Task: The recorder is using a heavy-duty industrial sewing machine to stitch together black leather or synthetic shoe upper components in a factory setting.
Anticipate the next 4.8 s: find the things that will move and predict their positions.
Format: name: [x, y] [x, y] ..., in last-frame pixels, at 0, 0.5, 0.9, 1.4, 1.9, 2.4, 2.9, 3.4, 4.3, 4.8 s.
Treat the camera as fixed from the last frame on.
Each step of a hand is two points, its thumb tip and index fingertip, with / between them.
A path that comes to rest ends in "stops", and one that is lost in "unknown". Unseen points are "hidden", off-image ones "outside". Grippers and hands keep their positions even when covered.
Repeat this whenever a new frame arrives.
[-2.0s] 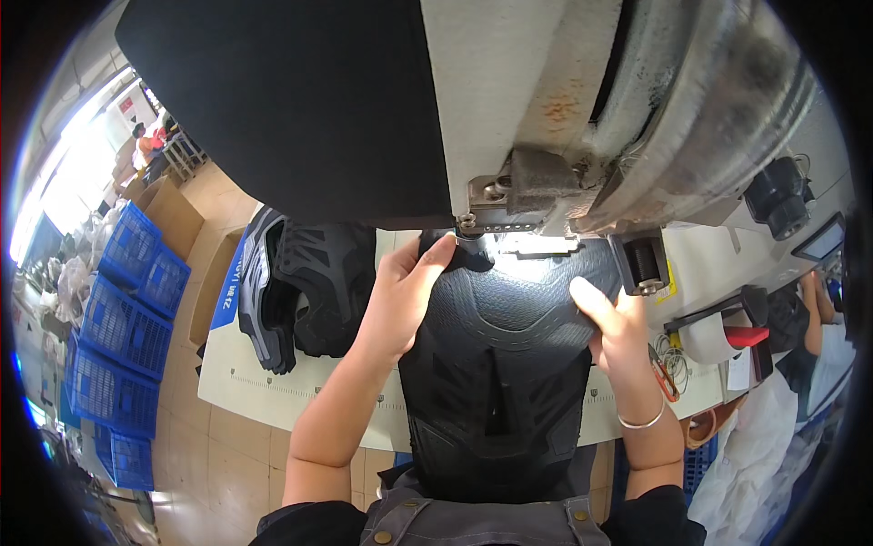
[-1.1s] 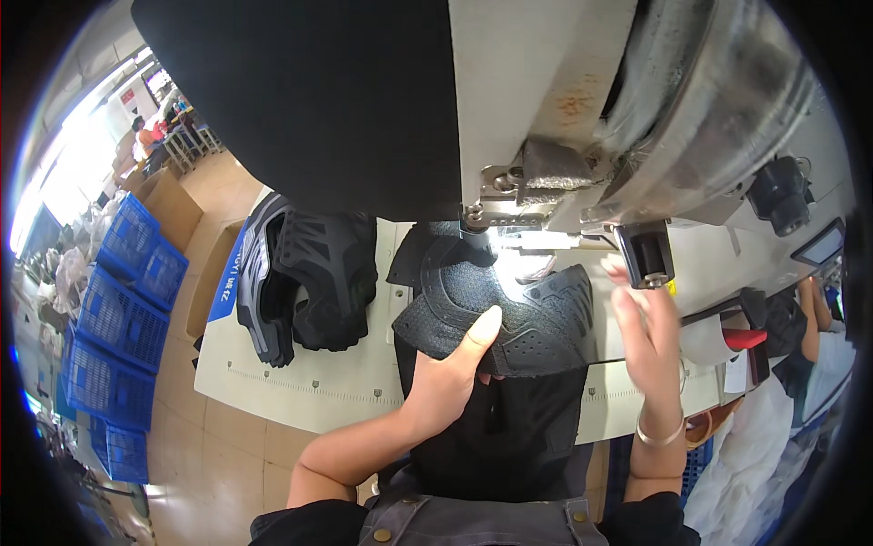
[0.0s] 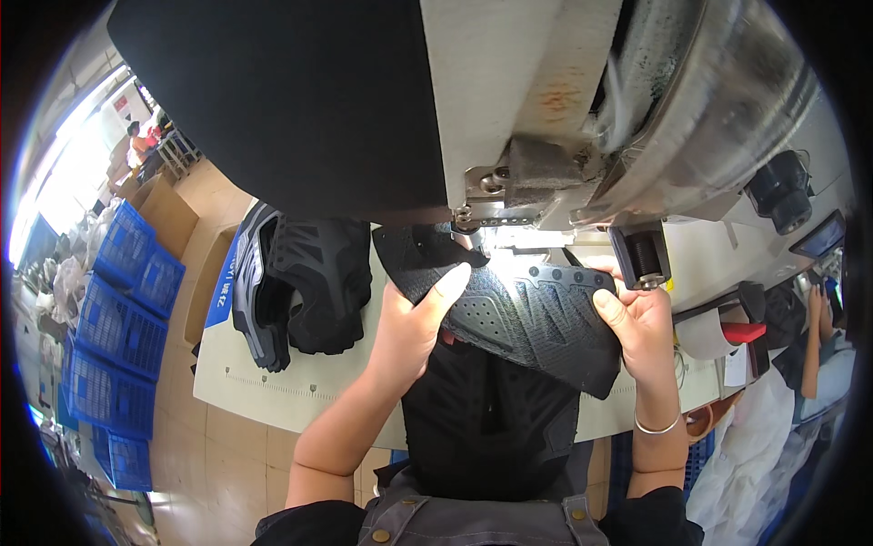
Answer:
black shoe upper: [518, 311] [493, 329] [487, 311] [487, 301] [484, 269] [500, 258] [419, 162] [287, 195] [304, 266] [304, 266]
black shoe upper: [491, 416] [491, 416] [491, 416] [491, 416] [491, 416] [491, 416] [491, 416] [491, 416] [491, 416] [453, 421]
left hand: [455, 264]/[462, 259] [500, 360]/[503, 350] [453, 349]/[459, 339] [433, 315]/[435, 308] [425, 261]/[420, 253] [431, 259]/[410, 243] [399, 138]/[396, 112] [260, 199]/[266, 170] [451, 395]/[427, 334] [468, 394]/[417, 331]
right hand: [599, 294]/[594, 265] [582, 361]/[578, 330] [607, 321]/[600, 301] [608, 317]/[600, 298] [603, 268]/[591, 248] [605, 263]/[593, 244] [591, 194]/[586, 185] [608, 256]/[597, 241] [587, 321]/[589, 306] [576, 393]/[583, 351]

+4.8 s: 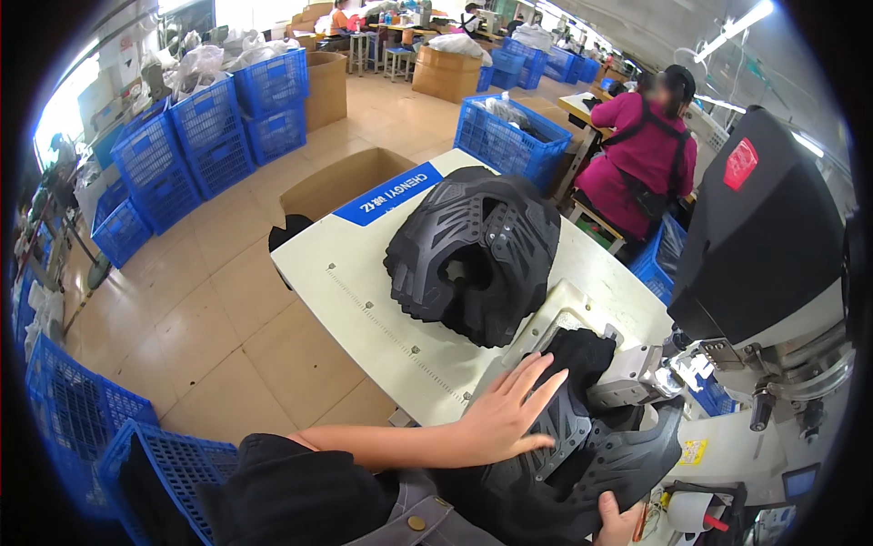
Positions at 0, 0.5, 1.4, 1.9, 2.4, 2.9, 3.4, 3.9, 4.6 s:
black shoe upper: [593, 457] [611, 439] [622, 437] [626, 433] [643, 406] [644, 398] [646, 402] [625, 400] [640, 405]
left hand: [550, 444]/[556, 374] [568, 432]/[584, 408] [613, 403]/[628, 385] [612, 403]/[615, 376] [638, 357]/[641, 339] [637, 335]/[641, 326] [625, 431]/[627, 430] [625, 396]/[615, 399] [623, 378]/[625, 368]
right hand: [614, 489]/[628, 465] [644, 468]/[648, 446] [672, 443]/[677, 422] [660, 458]/[660, 444] [675, 421]/[677, 407] [662, 422]/[657, 413] [637, 440]/[628, 425] [672, 428]/[676, 410] [692, 418]/[699, 398]

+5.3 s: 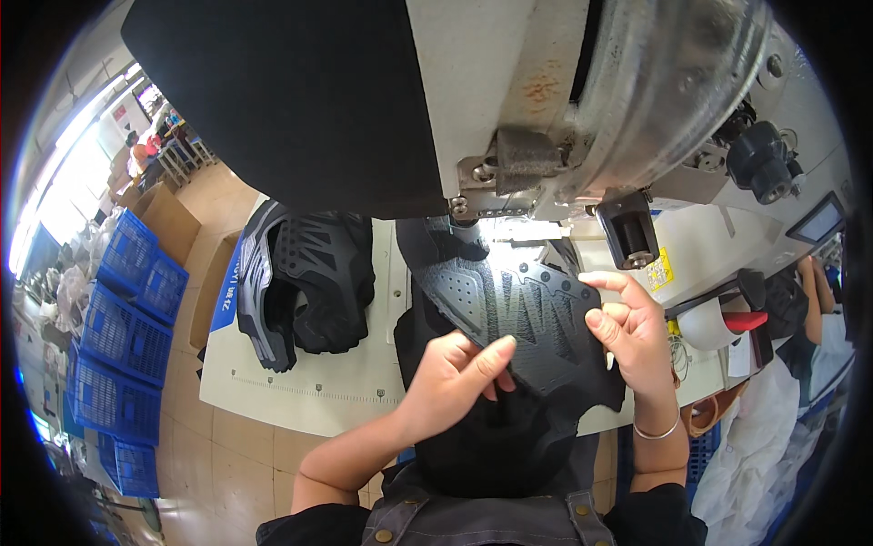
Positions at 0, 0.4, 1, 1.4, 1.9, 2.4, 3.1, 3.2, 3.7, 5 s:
black shoe upper: [518, 314] [494, 319] [495, 296] [493, 264] [439, 241] [288, 262] [308, 269] stops
black shoe upper: [488, 444] [488, 444] [488, 444] [488, 444] [488, 444] [488, 444] [488, 444] [502, 387] [502, 369] [509, 334]
left hand: [508, 343]/[515, 361] [475, 353]/[484, 342] [432, 312]/[436, 304] [432, 261]/[433, 259] [407, 214]/[414, 222] [246, 289]/[244, 284] [461, 382]/[416, 306] [461, 382]/[415, 307] [449, 361]/[476, 331] [470, 321]/[479, 331]
right hand: [592, 313]/[587, 279] [619, 281]/[638, 246] [590, 343]/[595, 309] [587, 295]/[584, 269] [580, 231]/[575, 220] [561, 331]/[569, 297] [581, 328]/[590, 292] [570, 344]/[573, 308] [589, 327]/[568, 313] [584, 329]/[576, 321]

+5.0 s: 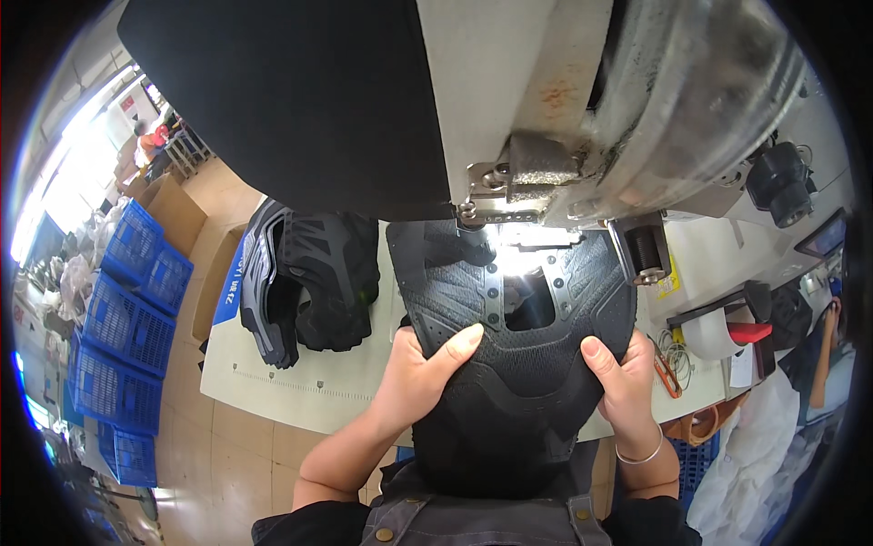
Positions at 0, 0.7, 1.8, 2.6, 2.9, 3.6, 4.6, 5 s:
black shoe upper: [516, 341] [518, 298] [494, 303] [512, 307] [515, 300] [518, 320] [506, 295] [507, 270]
left hand: [476, 326]/[485, 336] [463, 255]/[475, 256] [494, 326]/[500, 314] [471, 302]/[478, 288] [470, 294]/[475, 270] [500, 326]/[507, 335] [446, 299]/[447, 293] [439, 251]/[434, 243]
right hand: [590, 338]/[582, 330] [579, 288]/[569, 276] [604, 376]/[596, 366] [613, 275]/[607, 248] [611, 271]/[605, 245] [588, 334]/[589, 304] [609, 321]/[603, 300] [604, 278]/[596, 259]

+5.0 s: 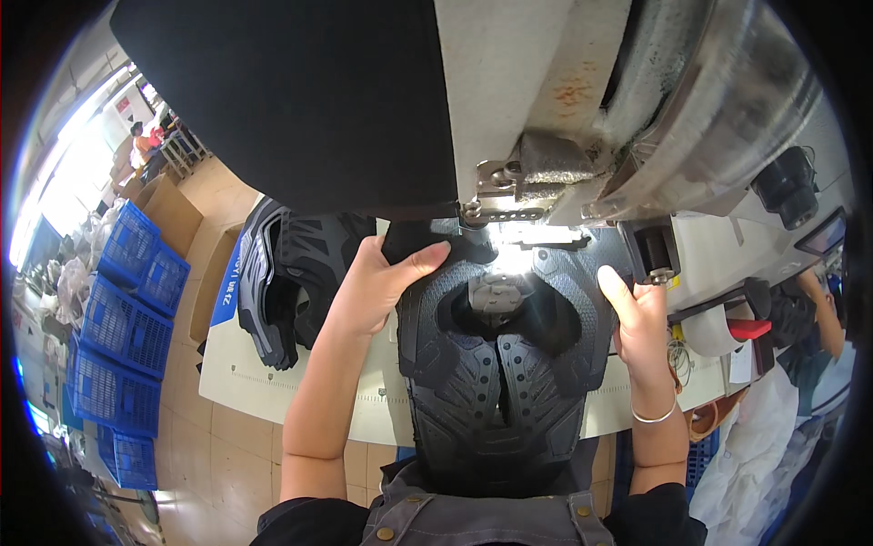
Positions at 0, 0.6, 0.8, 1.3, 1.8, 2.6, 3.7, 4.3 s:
black shoe upper: [507, 266] [311, 224] [224, 202] [312, 267] stops
black shoe upper: [501, 399] [501, 399] [501, 399] [501, 399] [533, 407] [512, 352] [517, 315] [521, 298]
left hand: [439, 248]/[434, 240] [323, 177]/[324, 179] [235, 266]/[237, 268] [241, 288]/[223, 281] [453, 399]/[447, 448] [458, 286]/[463, 266] [468, 282]/[479, 285] [453, 244]/[471, 240]
right hand: [604, 273]/[596, 255] [588, 197]/[576, 187] [581, 266]/[575, 250] [590, 327]/[599, 327] [608, 326]/[591, 301] [597, 312]/[590, 272] [593, 292]/[587, 281] [573, 287]/[565, 275]

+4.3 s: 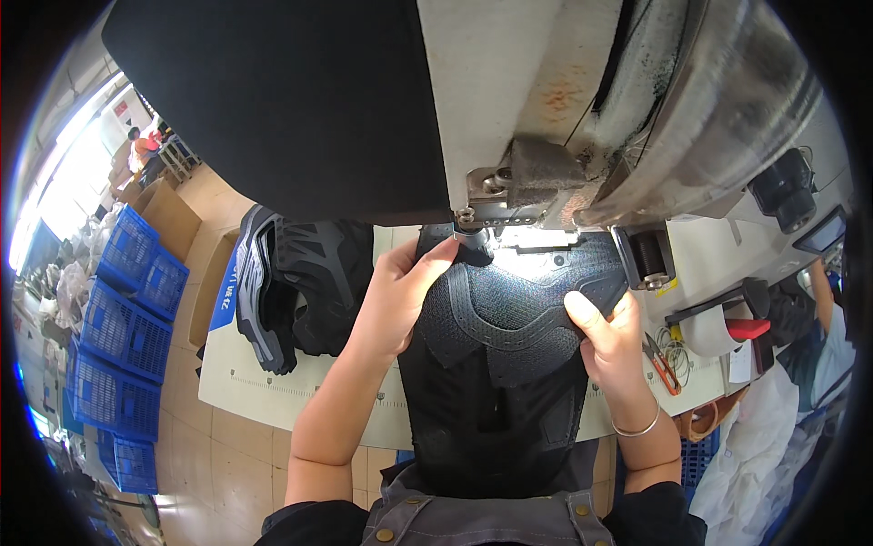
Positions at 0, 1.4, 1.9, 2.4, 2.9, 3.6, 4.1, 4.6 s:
black shoe upper: [518, 303] [511, 308] [520, 307] [520, 314] [499, 333] [500, 302] [500, 271] [388, 250]
left hand: [450, 249]/[468, 245] [488, 297]/[490, 301] [482, 285]/[484, 283] [471, 271]/[476, 260] [498, 375]/[506, 369] [436, 319]/[438, 313] [434, 255]/[433, 250] [370, 200]/[369, 194]
right hand: [572, 291]/[563, 279] [611, 273]/[605, 241] [608, 274]/[602, 242] [605, 294]/[600, 265] [605, 348]/[607, 311] [600, 353]/[597, 321] [596, 294]/[588, 270] [593, 207]/[584, 206]

